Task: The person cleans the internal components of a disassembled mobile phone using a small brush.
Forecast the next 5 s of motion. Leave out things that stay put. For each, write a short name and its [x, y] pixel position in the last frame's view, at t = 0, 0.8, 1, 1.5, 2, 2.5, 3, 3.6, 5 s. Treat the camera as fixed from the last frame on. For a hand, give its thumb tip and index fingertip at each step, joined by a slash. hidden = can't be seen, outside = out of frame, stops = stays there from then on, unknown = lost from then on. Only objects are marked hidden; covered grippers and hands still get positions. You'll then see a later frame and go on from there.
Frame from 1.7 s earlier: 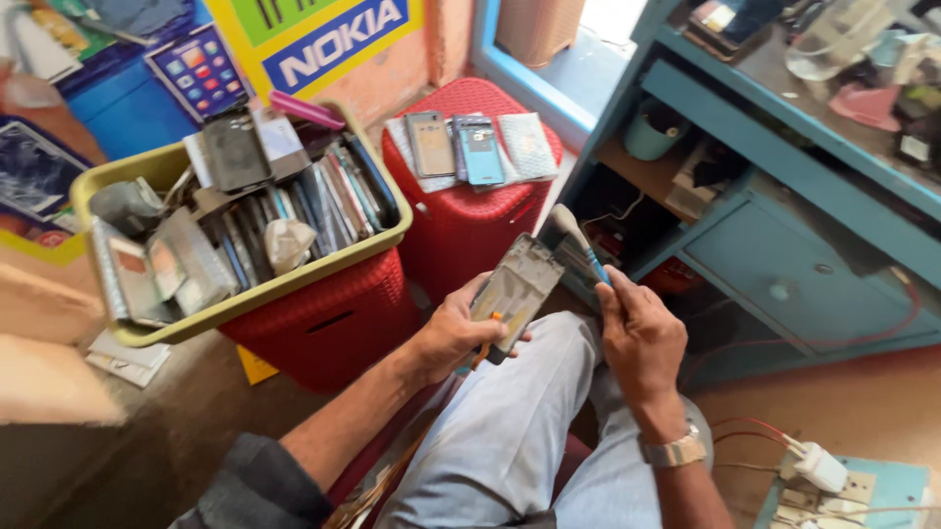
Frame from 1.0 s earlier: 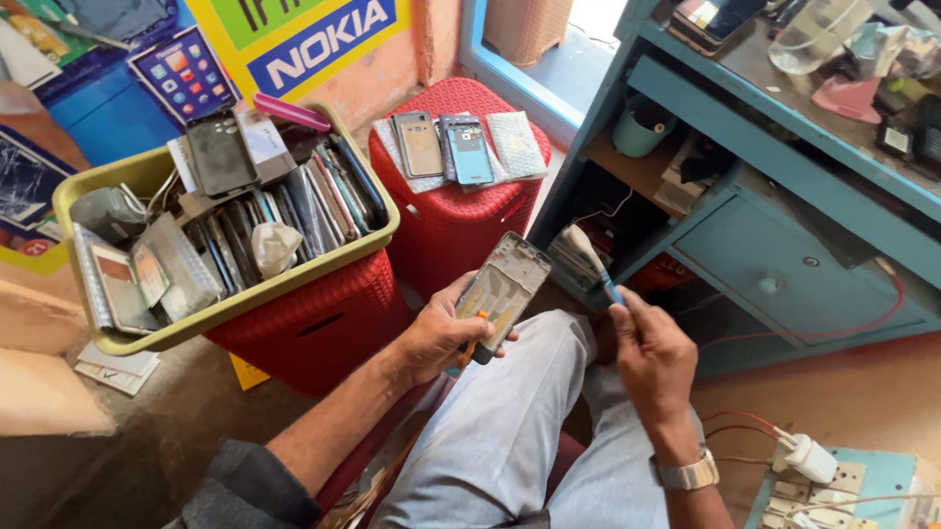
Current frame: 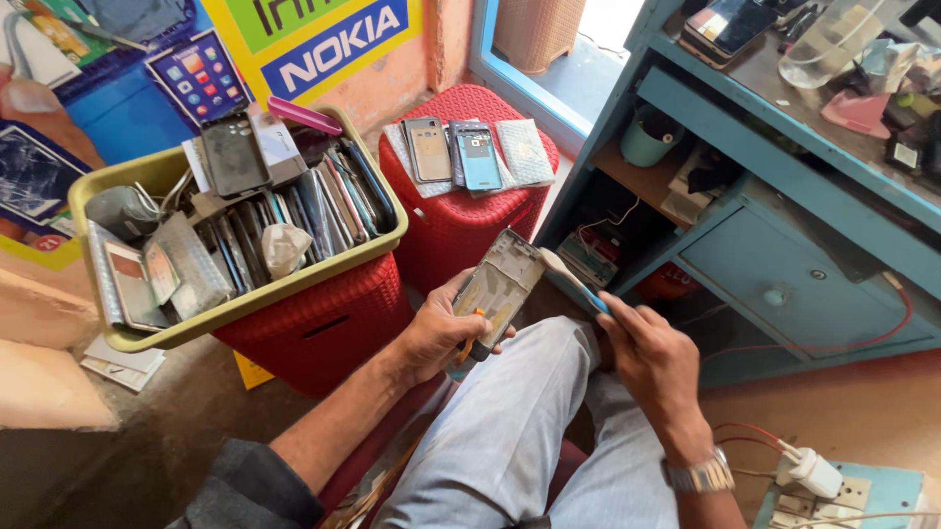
disassembled phone with cracked screen and orange flex cables: [496, 292] [505, 296] [502, 298] [491, 282] [490, 275] [482, 273] [472, 271] [489, 280] [467, 297]
blue and white toothbrush: [587, 292] [529, 314] [533, 308] [585, 295] [589, 313] [535, 362] [525, 350] [535, 309] [504, 275]
left hand: [490, 331]/[508, 282] [501, 329]/[504, 282] [498, 328]/[507, 279] [488, 318]/[497, 270] [484, 324]/[504, 263] [486, 285]/[498, 272] [482, 283]/[498, 267] [496, 288]/[516, 272] [478, 278]/[493, 270]
right hand: [600, 318]/[603, 293] [570, 324]/[565, 302] [555, 332]/[556, 308] [598, 318]/[600, 296] [595, 350]/[592, 330] [547, 390]/[549, 373] [527, 381]/[534, 364] [521, 338]/[518, 330] [517, 292]/[517, 309]

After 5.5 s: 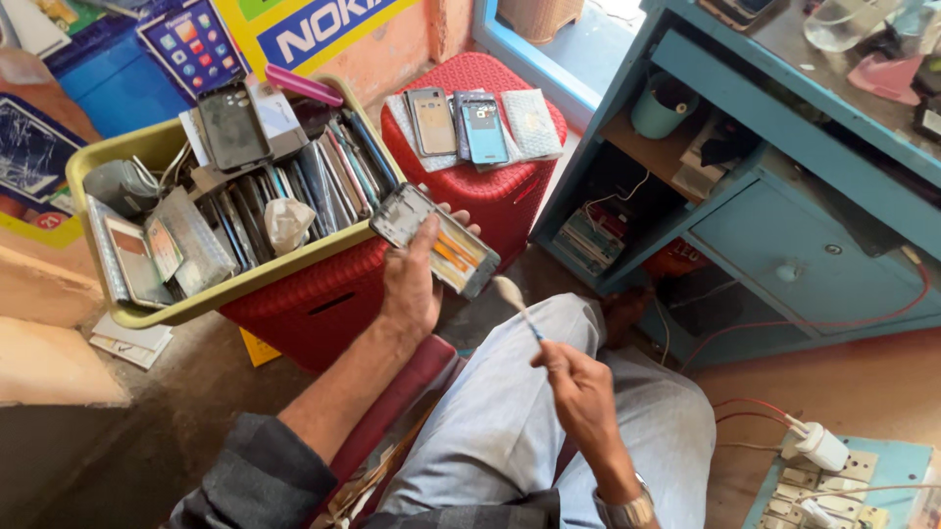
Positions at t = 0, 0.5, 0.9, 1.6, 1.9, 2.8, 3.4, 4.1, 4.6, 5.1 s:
disassembled phone with cracked screen and orange flex cables: [435, 241] [434, 243] [455, 260] [464, 275] [447, 261] [450, 276] [433, 247] [431, 255] [435, 263] [537, 277]
blue and white toothbrush: [531, 323] [534, 311] [505, 270] [501, 243] [507, 290] [502, 285] [531, 316] [503, 337] [543, 314] [638, 251]
left hand: [431, 218]/[445, 205] [434, 223]/[446, 209] [460, 235]/[474, 225] [476, 256]/[490, 244] [458, 243]/[470, 229] [462, 260]/[472, 254] [437, 229]/[446, 215] [428, 229]/[442, 217] [430, 233]/[449, 222] [473, 259]/[510, 247]
right hand: [548, 347]/[536, 360] [549, 332]/[538, 347] [524, 287]/[529, 310] [514, 260]/[514, 284] [522, 304]/[527, 331] [523, 309]/[512, 305] [545, 342]/[530, 359] [520, 352]/[520, 368] [552, 328]/[539, 350] [602, 283]/[595, 277]

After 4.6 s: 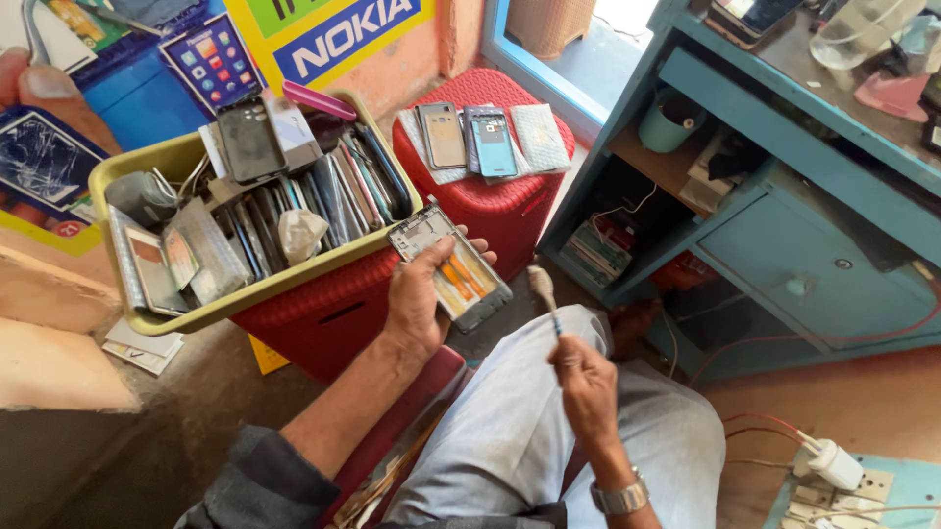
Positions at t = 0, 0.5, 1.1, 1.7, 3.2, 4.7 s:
disassembled phone with cracked screen and orange flex cables: [450, 267] [552, 283] [526, 326] [512, 314] [467, 272] [516, 326]
blue and white toothbrush: [556, 320] [653, 258] [611, 269] [584, 315] [499, 359] [603, 308]
left hand: [446, 238]/[464, 227] [489, 264]/[525, 253] [542, 311]/[551, 291] [527, 297]/[533, 276] [472, 254]/[461, 238] [535, 324]/[538, 293]
right hand: [565, 335]/[552, 356] [616, 290]/[609, 283] [617, 296]/[599, 302] [602, 342]/[597, 344] [521, 377]/[521, 378] [611, 338]/[604, 336]

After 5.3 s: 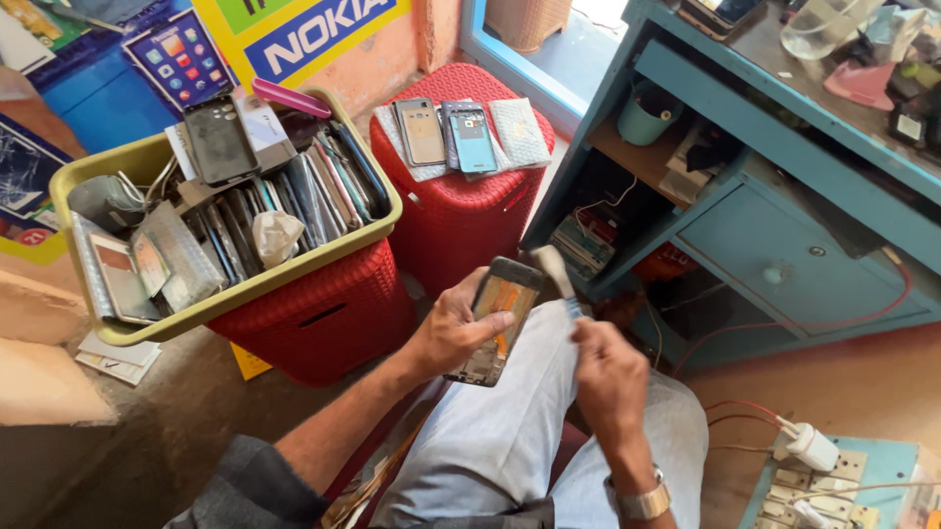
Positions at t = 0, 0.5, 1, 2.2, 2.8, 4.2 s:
disassembled phone with cracked screen and orange flex cables: [494, 322] [506, 383] [574, 307] [475, 303] [483, 306] [510, 315]
blue and white toothbrush: [570, 301] [576, 328] [633, 333] [554, 366] [556, 365] [581, 347]
left hand: [512, 318]/[517, 285] [527, 384]/[539, 349] [477, 280]/[510, 287] [434, 250]/[476, 226] [449, 252]/[495, 233] [518, 313]/[482, 255]
right hand: [588, 324]/[583, 331] [557, 356]/[549, 364] [605, 359]/[611, 359] [565, 396]/[542, 418] [558, 398]/[543, 417] [536, 380]/[536, 379]

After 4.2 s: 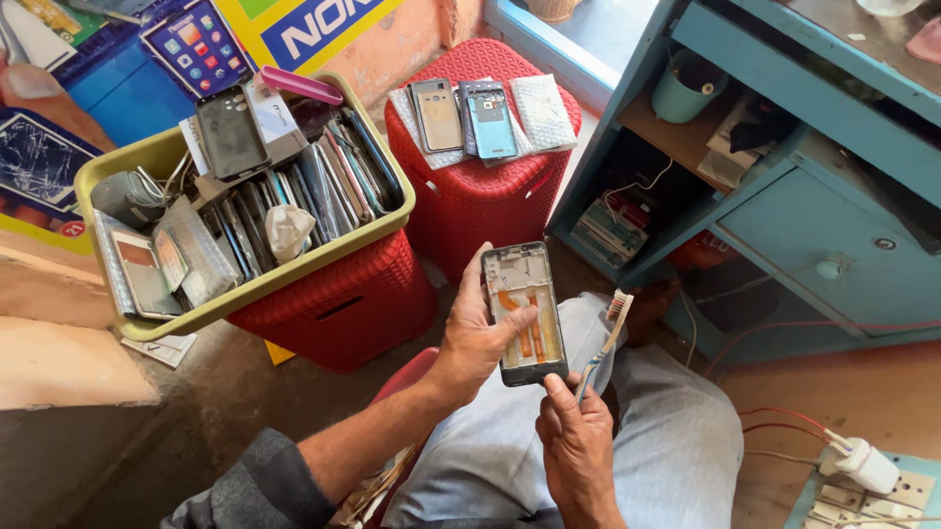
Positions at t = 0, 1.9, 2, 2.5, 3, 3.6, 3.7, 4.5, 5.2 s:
disassembled phone with cracked screen and orange flex cables: [523, 313] [525, 316] [547, 305] [717, 207] outside outside stops
blue and white toothbrush: [600, 354] hidden hidden outside stops
light blue phone back cover: [491, 123] [491, 123] [491, 123] [491, 123] [491, 123] [491, 123] [491, 123] [480, 144] [618, 301]
left hand: [533, 311]/[494, 246] [520, 321]/[515, 287] [538, 312]/[532, 276] [584, 286]/[561, 235] [576, 351]/[589, 314] [559, 292]/[562, 268] [503, 212]/[495, 201] [452, 160]/[448, 168] [568, 281]/[575, 285]

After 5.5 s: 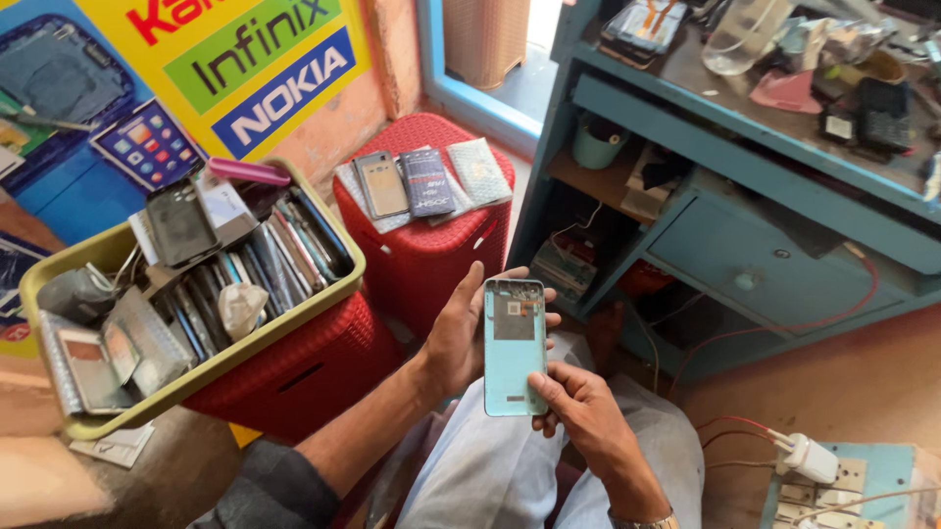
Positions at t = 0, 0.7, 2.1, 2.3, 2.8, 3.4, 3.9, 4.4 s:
blue and white toothbrush: hidden hidden hidden hidden hidden [694, 295] [501, 370] [481, 358]
light blue phone back cover: [515, 347] [490, 332] [478, 327] [462, 324] [462, 316] [448, 288] [441, 291] [427, 293]
left hand: [473, 263]/[529, 270] [505, 298]/[519, 266] [445, 260]/[499, 263] [416, 256]/[471, 260] [414, 253]/[474, 256] [391, 232]/[446, 223] [383, 234]/[439, 219] [372, 240]/[421, 218]
right hand: [536, 376]/[520, 389] [539, 366]/[525, 364] [589, 291]/[587, 284] [746, 255]/[741, 255] [833, 206]/[849, 221] [678, 347]/[663, 334] [529, 410]/[533, 373] [510, 400]/[511, 361]

